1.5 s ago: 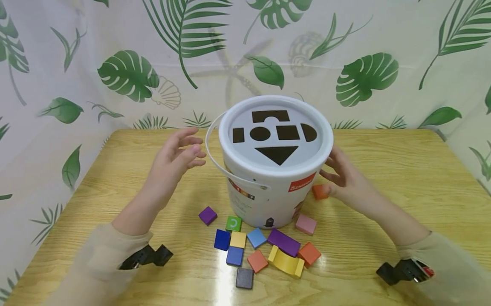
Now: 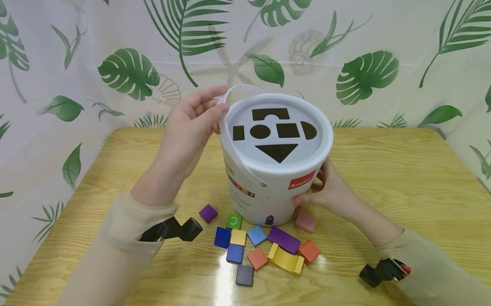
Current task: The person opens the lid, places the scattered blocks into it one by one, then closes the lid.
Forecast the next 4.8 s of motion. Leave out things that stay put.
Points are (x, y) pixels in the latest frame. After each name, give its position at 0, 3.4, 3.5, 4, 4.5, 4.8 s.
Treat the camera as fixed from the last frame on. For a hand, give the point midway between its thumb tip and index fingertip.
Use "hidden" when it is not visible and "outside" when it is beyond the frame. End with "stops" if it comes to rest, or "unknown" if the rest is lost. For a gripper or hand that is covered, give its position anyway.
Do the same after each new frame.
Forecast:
white toy bucket with handle: (272, 168) (428, 162) (428, 162) (430, 164) stops
white shape-sorter lid: (276, 133) (458, 121) (458, 121) (456, 129) stops
left hand: (237, 103) outside outside outside outside outside
right hand: (302, 168) (439, 165) (440, 166) (440, 168) (437, 172) (438, 172)

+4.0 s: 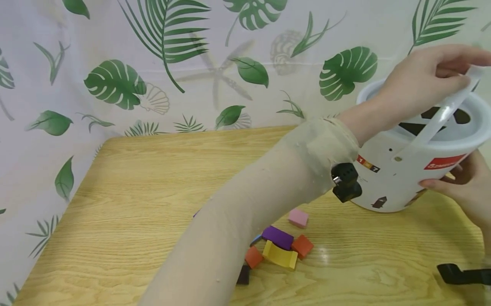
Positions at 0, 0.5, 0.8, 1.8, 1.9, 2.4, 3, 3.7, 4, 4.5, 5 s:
left hand: (464, 80) (470, 86) (469, 86) (367, 96) (364, 100) (371, 107) (371, 107) (371, 105) (392, 94) (466, 105) (480, 141)

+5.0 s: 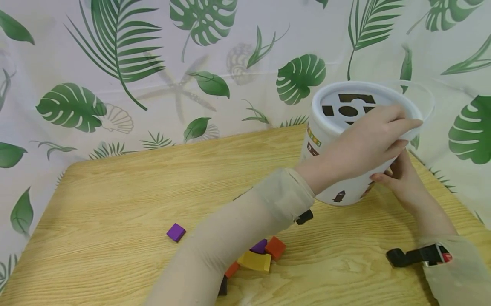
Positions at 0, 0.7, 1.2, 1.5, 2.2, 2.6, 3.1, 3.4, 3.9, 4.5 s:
left hand: (405, 130) (390, 154) (389, 157) (393, 157) (374, 129) (316, 95) (316, 108) (318, 110) (322, 112) (323, 116)
right hand: (373, 153) (371, 159) (386, 146) (393, 138) (392, 134) (383, 135) stops

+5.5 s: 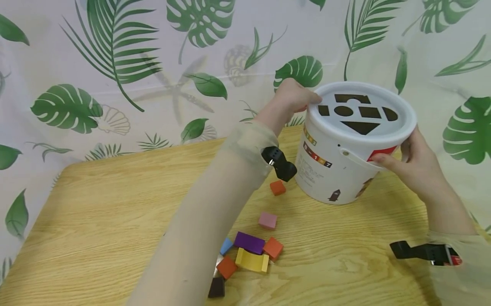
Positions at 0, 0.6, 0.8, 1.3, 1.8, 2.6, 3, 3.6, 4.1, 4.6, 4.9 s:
white shape-sorter lid: (361, 112) (361, 113) (361, 113) (361, 112) (360, 112) (360, 113) (359, 112) (361, 101) (363, 106) (366, 99) (368, 92)
left hand: (319, 105) (318, 106) (318, 106) (319, 103) (315, 101) (320, 123) (321, 122) (323, 106) (328, 110) (328, 95) (330, 83)

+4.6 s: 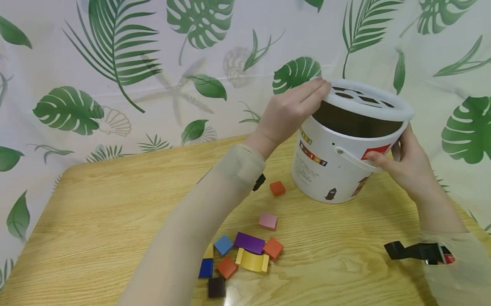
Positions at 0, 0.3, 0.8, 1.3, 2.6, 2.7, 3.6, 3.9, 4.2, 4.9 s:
white shape-sorter lid: (364, 99) (366, 92) (339, 80) (270, 100) (162, 168) (156, 173) (137, 192) (137, 197) (137, 201) (139, 202)
left hand: (326, 95) (327, 83) (300, 81) (242, 101) (147, 168) (142, 172) (125, 195) (129, 201) (128, 211) (130, 214)

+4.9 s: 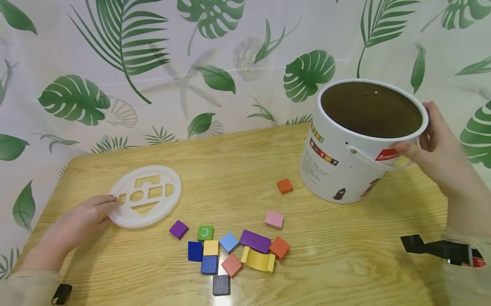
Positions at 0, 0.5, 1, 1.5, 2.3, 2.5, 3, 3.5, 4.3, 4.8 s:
small purple square block: (179, 229) (179, 229) (179, 229) (179, 229) (179, 229) (177, 228) (177, 229) (190, 190) (262, 134) (308, 105)
left hand: (135, 208) (137, 209) (137, 210) (153, 204) (194, 221) (194, 223) (195, 223) (207, 188) (270, 137) (312, 109)

